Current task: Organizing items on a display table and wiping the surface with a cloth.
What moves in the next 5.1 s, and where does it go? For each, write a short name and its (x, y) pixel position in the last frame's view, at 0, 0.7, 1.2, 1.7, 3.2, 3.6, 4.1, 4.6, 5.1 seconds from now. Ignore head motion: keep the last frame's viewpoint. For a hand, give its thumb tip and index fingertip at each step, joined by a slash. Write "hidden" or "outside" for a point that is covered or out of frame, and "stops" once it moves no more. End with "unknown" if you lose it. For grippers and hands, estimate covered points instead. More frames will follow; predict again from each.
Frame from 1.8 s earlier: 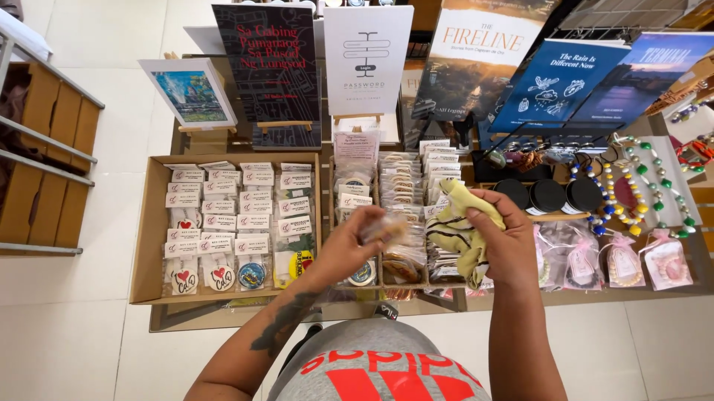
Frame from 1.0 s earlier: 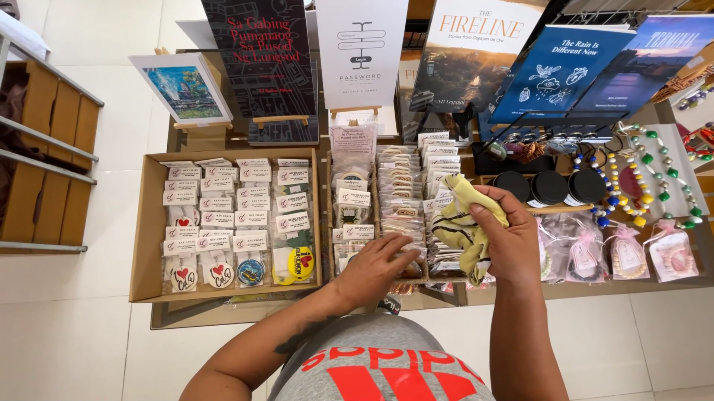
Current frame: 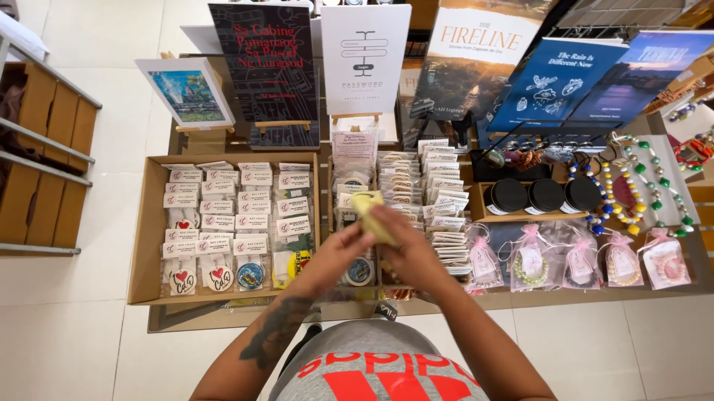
yellow cloth with dark stripes: (374, 217) (381, 178) (372, 178) (346, 189) (482, 230) (479, 240) (484, 251) (397, 248) (317, 262)
left hand: (368, 231)/(374, 217) (388, 274)/(377, 227) (358, 251)/(347, 209) (353, 259)/(348, 212) (389, 263)/(398, 253) (399, 271)/(411, 264) (389, 279)/(405, 265) (380, 291)/(389, 269) (281, 289)/(286, 262)
right hand: (377, 245)/(371, 206) (389, 211)/(378, 186) (381, 211)/(371, 188) (355, 214)/(347, 192) (486, 238)/(499, 217) (484, 250)/(495, 228) (490, 257)/(500, 236) (405, 275)/(407, 249) (325, 283)/(325, 255)

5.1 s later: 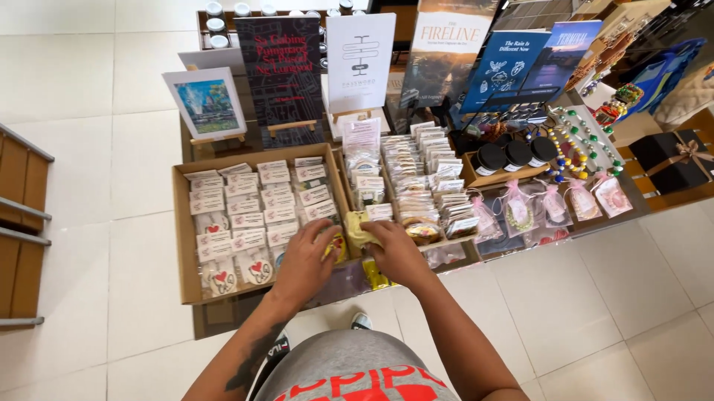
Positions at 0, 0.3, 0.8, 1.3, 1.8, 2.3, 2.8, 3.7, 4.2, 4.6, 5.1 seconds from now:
yellow cloth with dark stripes: (359, 228) (338, 208) (298, 243) (278, 189) (216, 164) (198, 154) (200, 137) (202, 176) (272, 184) (242, 216) (231, 228)
left hand: (336, 253)/(338, 229) (273, 264)/(270, 240) (256, 271)/(256, 255) (235, 254)/(233, 235) (237, 256)/(235, 237) (235, 257)/(234, 239) (234, 258)/(231, 240) (235, 261)/(232, 240) (237, 264)/(232, 243) (235, 265)/(231, 244) (233, 254)/(228, 240)
right hand: (369, 244)/(364, 221) (343, 235)/(342, 212) (316, 252)/(309, 230) (283, 205)/(281, 185) (234, 189)/(225, 168) (222, 186)/(214, 163) (218, 174)/(214, 152) (226, 204)/(215, 186) (281, 206)/(277, 190) (259, 239)/(247, 220) (253, 255)/(242, 239)

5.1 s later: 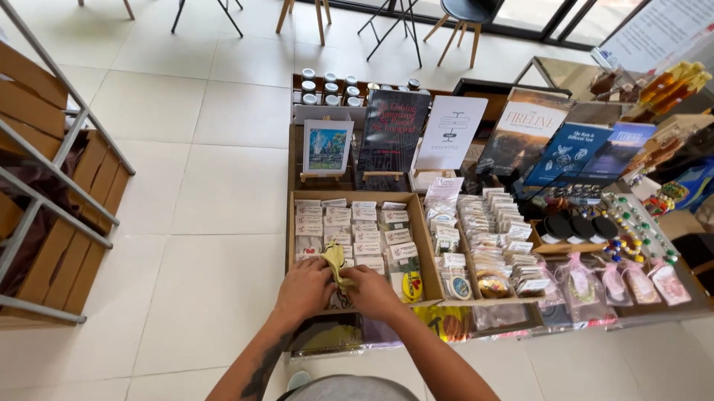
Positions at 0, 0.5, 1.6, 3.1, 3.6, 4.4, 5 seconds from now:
yellow cloth with dark stripes: (335, 263) (336, 269) (314, 235) (343, 274) (381, 264) (438, 248) (523, 251)
large cardboard tray of packaged keychains: (357, 247) (357, 247) (357, 247) (357, 247) (362, 260) (340, 259) (429, 250)
left hand: (333, 287)/(329, 274) (333, 288)/(328, 278) (310, 268)/(293, 237) (322, 259)/(322, 225) (316, 267)/(288, 240) (278, 273)/(274, 238) (356, 257)/(352, 221)
right hand: (351, 290)/(342, 274) (346, 297)/(342, 280) (319, 251)/(316, 238) (351, 286)/(345, 270) (399, 251)/(383, 242) (443, 262)/(446, 244) (518, 251)/(527, 243)

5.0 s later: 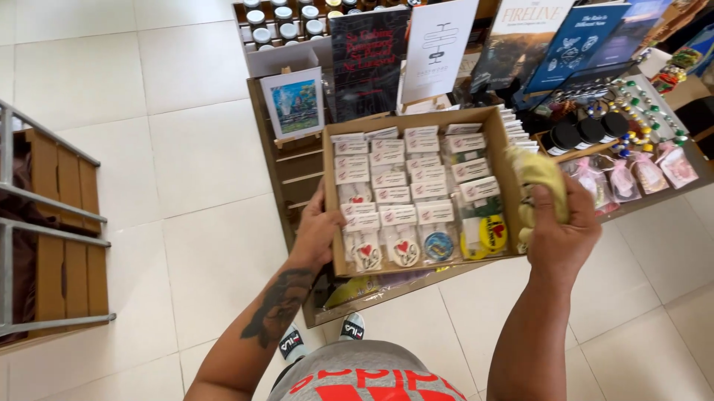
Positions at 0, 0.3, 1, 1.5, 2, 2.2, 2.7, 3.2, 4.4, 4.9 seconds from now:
yellow cloth with dark stripes: (537, 187) (579, 186) (429, 227) (371, 206) (340, 267) (388, 229) (381, 207) (375, 179) (300, 211) (300, 215)
large cardboard tray of packaged keychains: (424, 194) (475, 174) (486, 172) stops
left hand: (343, 219)/(330, 176) (418, 192)/(403, 155) (384, 182)/(371, 174) (346, 242)/(346, 222) (323, 254)/(322, 233) (327, 262)/(328, 240) (327, 261)/(327, 237) (326, 241)/(326, 218) (319, 223)/(328, 202) (315, 231)/(327, 212)
right hand: (530, 189)/(541, 176) (595, 183)/(598, 173) (443, 244)/(439, 221) (377, 240)/(371, 214) (349, 296)/(332, 272) (378, 261)/(378, 234) (376, 232)/(381, 213) (366, 206)/(369, 185) (302, 260)/(301, 241) (308, 259)/(308, 241)

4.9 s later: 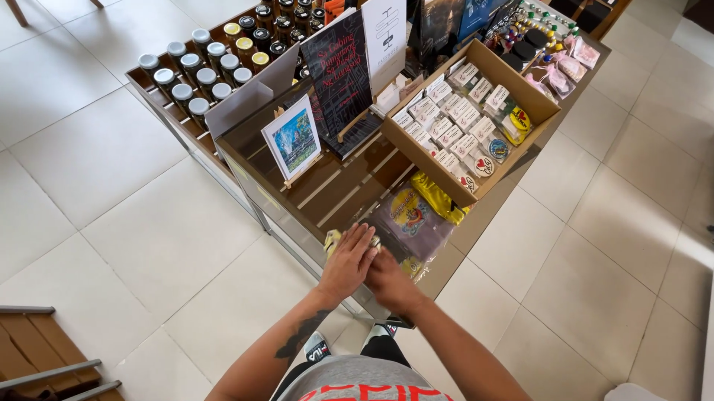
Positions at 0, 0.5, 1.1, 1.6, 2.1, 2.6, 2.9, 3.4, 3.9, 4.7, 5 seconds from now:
yellow cloth with dark stripes: (344, 244) (332, 217) (367, 189) (341, 222) (402, 258) (349, 205) (356, 209) (397, 227) (390, 251) (379, 185) (375, 187)
left hand: (374, 251)/(371, 228) (357, 239)/(350, 216) (352, 231)/(342, 208) (364, 246)/(357, 225) (419, 291)/(419, 266) (370, 226)/(364, 205) (366, 232)/(357, 207) (392, 232)/(388, 217) (384, 232)/(379, 207) (394, 197)/(387, 171) (394, 209)/(387, 182)
right hand: (369, 278)/(359, 263) (350, 244)/(340, 222) (378, 215)/(367, 198) (347, 259)/(346, 231) (406, 299)/(405, 273) (362, 241)/(358, 215) (368, 243)/(363, 221) (408, 228)/(406, 216) (415, 238)/(415, 216) (378, 209)/(380, 180) (376, 222)/(379, 190)

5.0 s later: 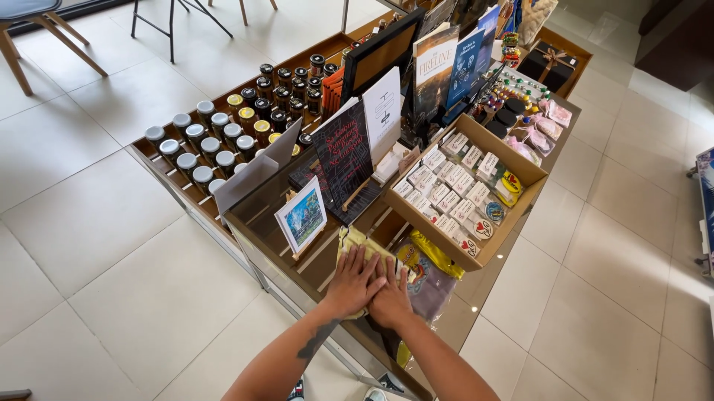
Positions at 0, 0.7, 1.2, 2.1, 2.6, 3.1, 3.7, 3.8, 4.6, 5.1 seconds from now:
yellow cloth with dark stripes: (364, 258) (415, 318) (401, 274) (342, 290) (382, 273) (393, 242) (432, 299) (430, 308) (365, 279) (386, 254)
left hand: (383, 281)/(375, 253) (434, 359)/(428, 316) (420, 302)/(416, 271) (359, 322)/(348, 289) (402, 298)/(395, 266) (412, 265)/(406, 240) (445, 332)/(444, 294) (444, 349)/(443, 310) (380, 309)/(376, 276) (406, 278)/(400, 250)
right hand: (365, 295)/(367, 262) (410, 367)/(417, 331) (399, 312)/(406, 280) (342, 334)/(342, 298) (382, 313)/(388, 279) (392, 278)/(397, 249) (419, 340)/(426, 309) (418, 355)/(427, 321) (361, 317)/(370, 284) (383, 290)/(394, 258)

